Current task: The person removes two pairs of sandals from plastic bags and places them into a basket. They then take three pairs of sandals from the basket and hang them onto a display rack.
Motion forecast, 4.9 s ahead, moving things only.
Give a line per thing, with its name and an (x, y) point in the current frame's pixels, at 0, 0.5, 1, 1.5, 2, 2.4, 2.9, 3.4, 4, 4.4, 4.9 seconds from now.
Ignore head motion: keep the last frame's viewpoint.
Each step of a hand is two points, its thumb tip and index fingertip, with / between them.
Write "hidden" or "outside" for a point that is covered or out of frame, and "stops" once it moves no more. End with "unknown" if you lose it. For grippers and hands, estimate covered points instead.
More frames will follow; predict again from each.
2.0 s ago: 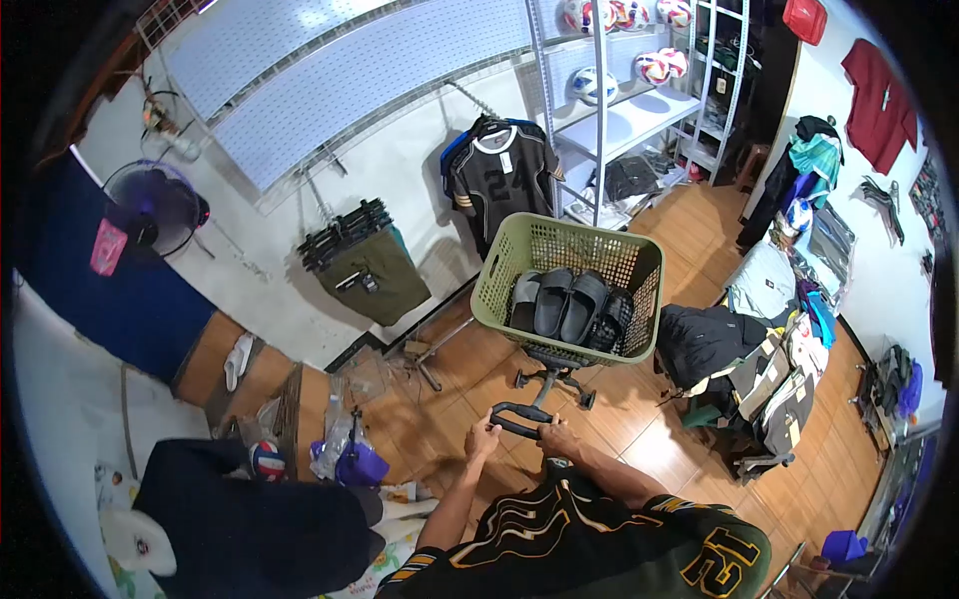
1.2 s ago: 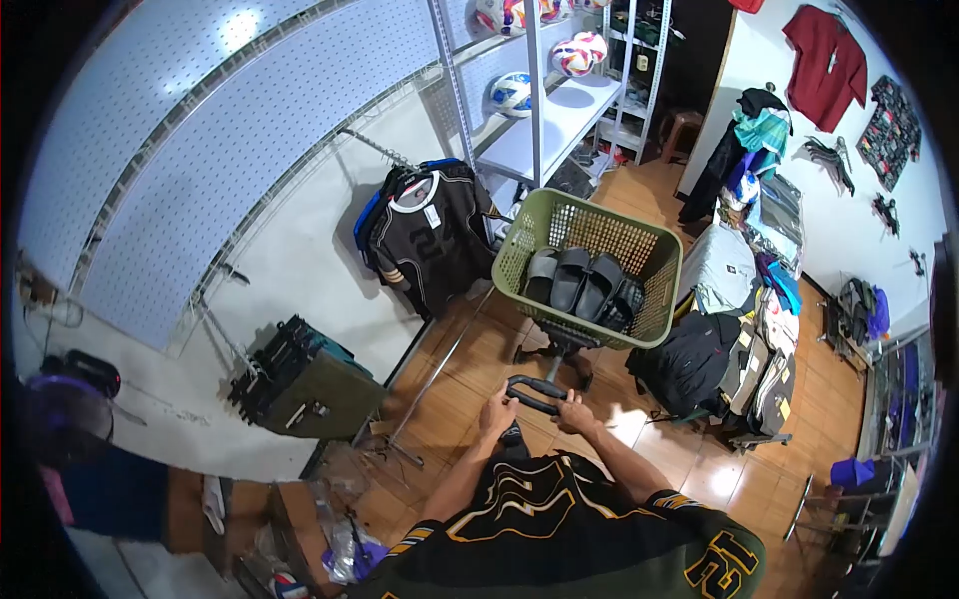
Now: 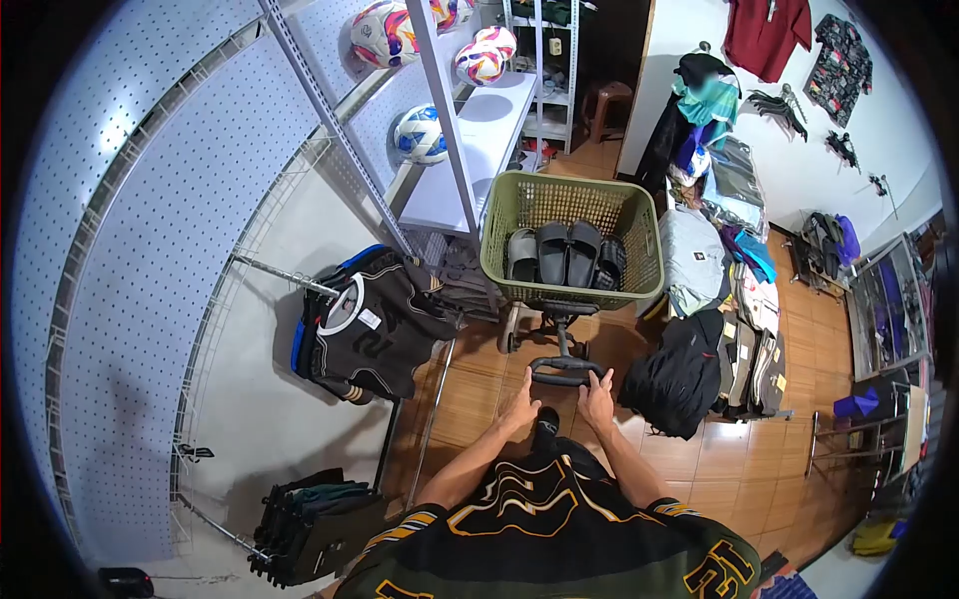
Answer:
pair of black slide sandals: (566, 255) (566, 255) (566, 255) (566, 255) (566, 255) (566, 255) (567, 264) (566, 250) (376, 212) (277, 100) (257, 94)
left hand: (540, 404)/(525, 366) (551, 389)/(540, 359) (550, 386)/(545, 370) (549, 381)/(543, 366) (551, 380)/(543, 363) (554, 304)/(540, 288) (554, 281)/(536, 276) (542, 273)/(531, 260) (366, 308)/(335, 283) (277, 209)/(237, 188) (274, 164)/(238, 153)
right hand: (582, 389)/(592, 371) (596, 379)/(607, 356) (593, 387)/(599, 357) (589, 389)/(594, 359) (593, 349)/(599, 327) (615, 273)/(618, 266) (591, 285)/(599, 282) (589, 284)/(596, 275) (433, 261)/(431, 238) (342, 141)/(338, 112) (317, 117)/(310, 98)

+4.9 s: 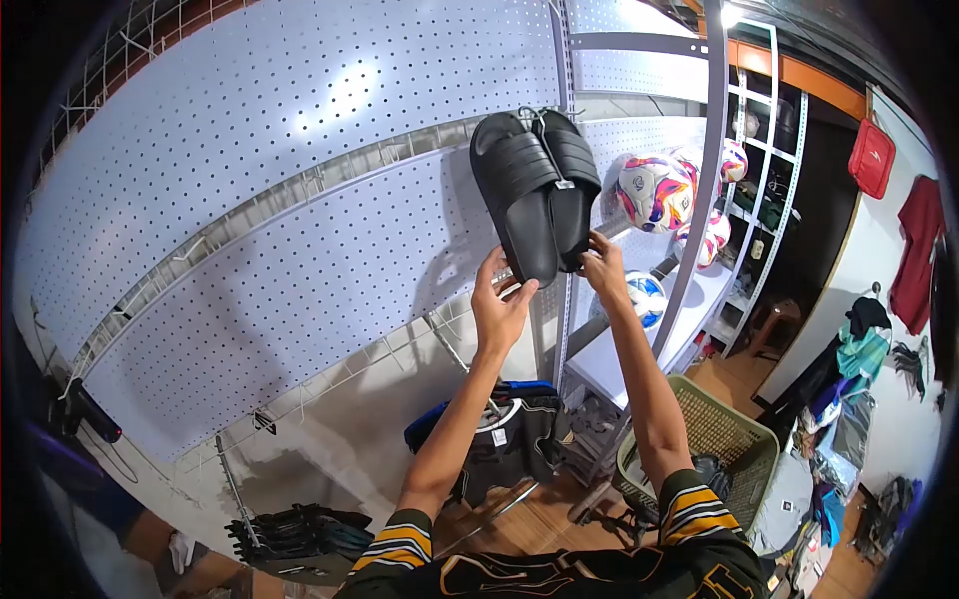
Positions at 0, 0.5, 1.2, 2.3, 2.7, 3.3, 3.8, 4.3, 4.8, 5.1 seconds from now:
pair of black slide sandals: (535, 192) (507, 196) stops
pair of grey slide sandals: (653, 456) (653, 456) (653, 456) (653, 456) (664, 459) (664, 463) (698, 434) (508, 318) (350, 270) (338, 260)
left hand: (534, 283)/(503, 246) (512, 283)/(476, 251) (544, 533)/(550, 516) (695, 493)/(688, 487) (658, 484)/(643, 472) (641, 473)/(633, 464) (665, 463)/(658, 435) (469, 406)/(435, 368) (333, 364)/(290, 331) (322, 334)/(289, 311)
right hand: (580, 255)/(579, 229) (533, 249)/(543, 226) (571, 563)/(575, 560) (717, 503)/(719, 509) (687, 496)/(683, 498) (667, 486)/(678, 485) (716, 469)/(720, 464) (576, 355)/(581, 333) (429, 280)/(433, 250) (409, 269)/(399, 244)

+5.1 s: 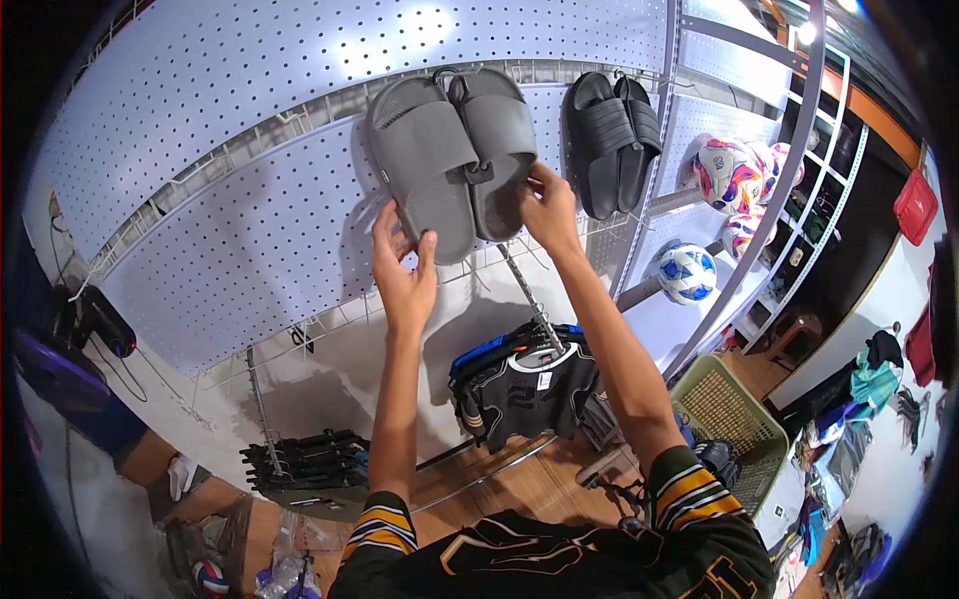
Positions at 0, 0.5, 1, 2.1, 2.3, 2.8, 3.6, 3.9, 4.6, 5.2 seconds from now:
pair of black slide sandals: (716, 461) (716, 461) (716, 461) (718, 469) (715, 470) (714, 467) (586, 409) (370, 403) (221, 265) (246, 230)
left hand: (432, 231)/(394, 203) (439, 236)/(394, 201) (536, 380)/(509, 353) (702, 475)/(693, 463) (703, 475)/(690, 458) (690, 470)/(687, 459) (586, 461)/(535, 442) (399, 467)/(327, 457) (242, 328)/(197, 333) (267, 290)/(217, 295)
right hand: (526, 185)/(518, 159) (503, 201)/(516, 165) (606, 398)/(614, 377) (713, 495)/(715, 502) (710, 494)/(712, 502) (714, 493)/(716, 493) (617, 457)/(625, 429) (444, 449)/(441, 408) (290, 302)/(298, 245) (308, 272)/(313, 220)

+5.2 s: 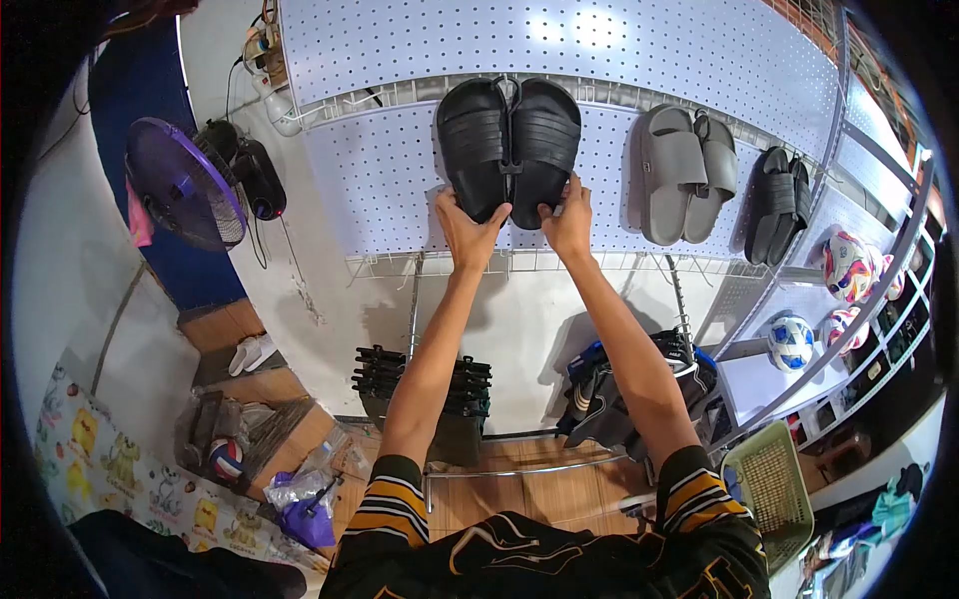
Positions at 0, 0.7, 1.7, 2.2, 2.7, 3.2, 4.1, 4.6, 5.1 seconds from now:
pair of green white-striped sandals: (742, 528) (742, 528) (742, 528) (742, 528) (745, 527) (751, 526) (750, 473) (462, 366) (303, 203)
left hand: (506, 206)/(454, 189) (551, 335)/(511, 310) (758, 539)/(764, 527) (752, 525)/(747, 519) (726, 533)/(721, 518) (735, 524)/(731, 517) (698, 522)/(698, 492) (414, 462)/(391, 421) (268, 292)/(258, 264)
right hand: (547, 208)/(572, 169) (609, 428)/(625, 405) (747, 548)/(753, 544) (733, 554)/(733, 563) (730, 547)/(731, 561) (738, 550)/(738, 554) (735, 538)/(751, 524) (507, 461)/(527, 435) (335, 282)/(350, 239)

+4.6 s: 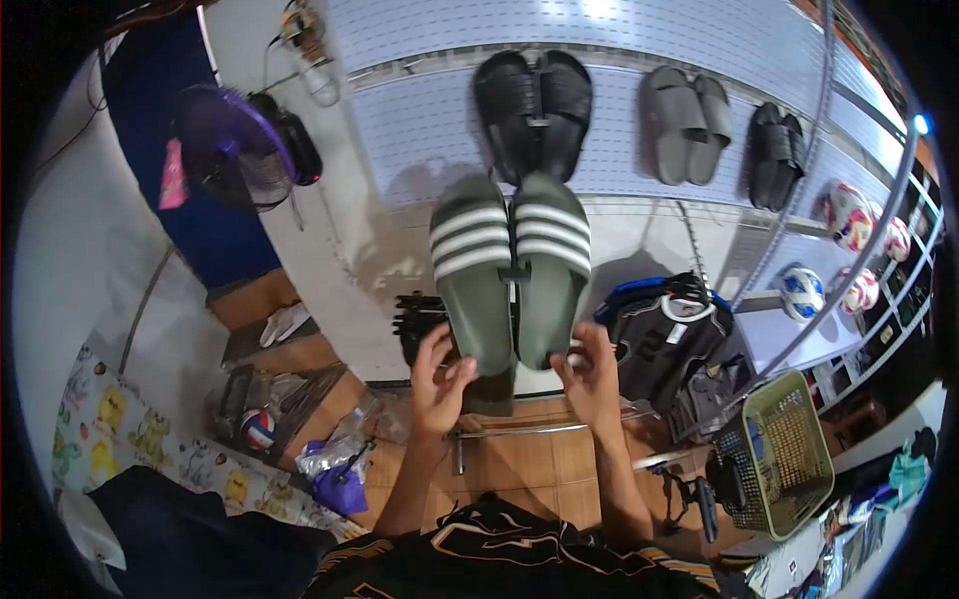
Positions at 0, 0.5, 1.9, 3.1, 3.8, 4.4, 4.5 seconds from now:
pair of green white-striped sandals: (511, 271) (352, 149) (378, 136) stops
left hand: (471, 359)/(448, 324) (330, 221)/(317, 201) (480, 372)/(478, 355) (745, 483)/(746, 476) (754, 438)/(740, 425) (731, 448)/(723, 433) (731, 446)/(723, 434)
right hand: (555, 358)/(571, 330) (396, 206)/(410, 169) (539, 413)/(548, 403) (757, 493)/(756, 493) (757, 461)/(753, 464) (740, 464)/(741, 471) (751, 461)/(753, 467)

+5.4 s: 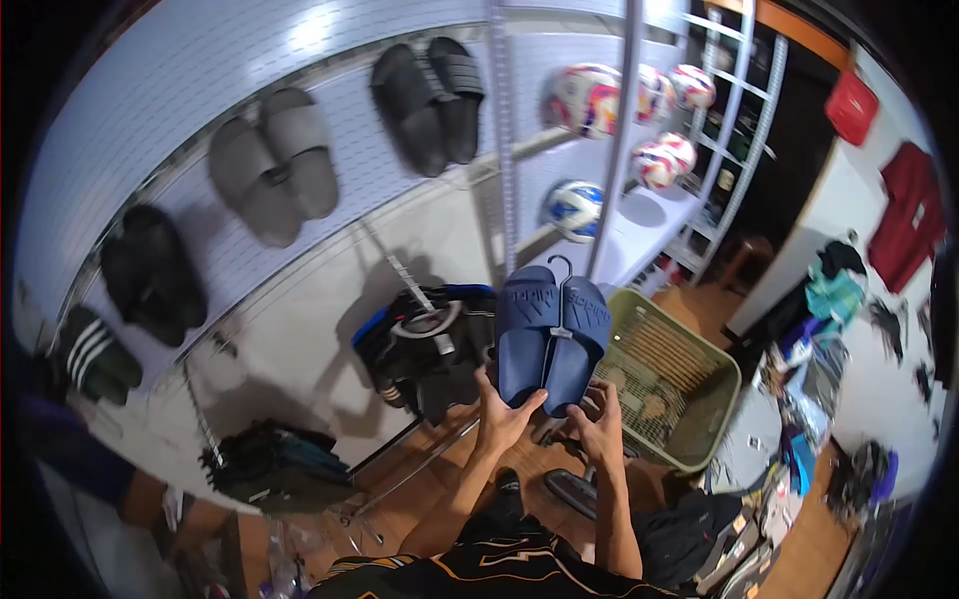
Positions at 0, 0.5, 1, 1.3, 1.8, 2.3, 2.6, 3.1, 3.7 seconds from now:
cart with green basket: (659, 382) (659, 382) (659, 382) (659, 382) (659, 382) (659, 382) (648, 382) (644, 393) (613, 441)
pair of navy blue sandals: (551, 338) (245, 225) (103, 109) (119, 96) (139, 106) (132, 97) stops
left hand: (546, 391)/(496, 362) (262, 332)/(205, 303) (80, 169)/(62, 164) (100, 143)/(86, 142) (124, 154)/(111, 143) (338, 439)/(328, 366) (537, 482)/(543, 454) (551, 529)/(557, 501) (509, 569)/(510, 551)
right hand: (571, 407)/(588, 385) (331, 306)/(342, 259) (111, 121)/(128, 76) (132, 103)/(148, 68) (157, 115)/(181, 72) (403, 330)/(412, 285) (584, 487)/(600, 487) (564, 529)/(584, 522) (515, 579)/(538, 570)

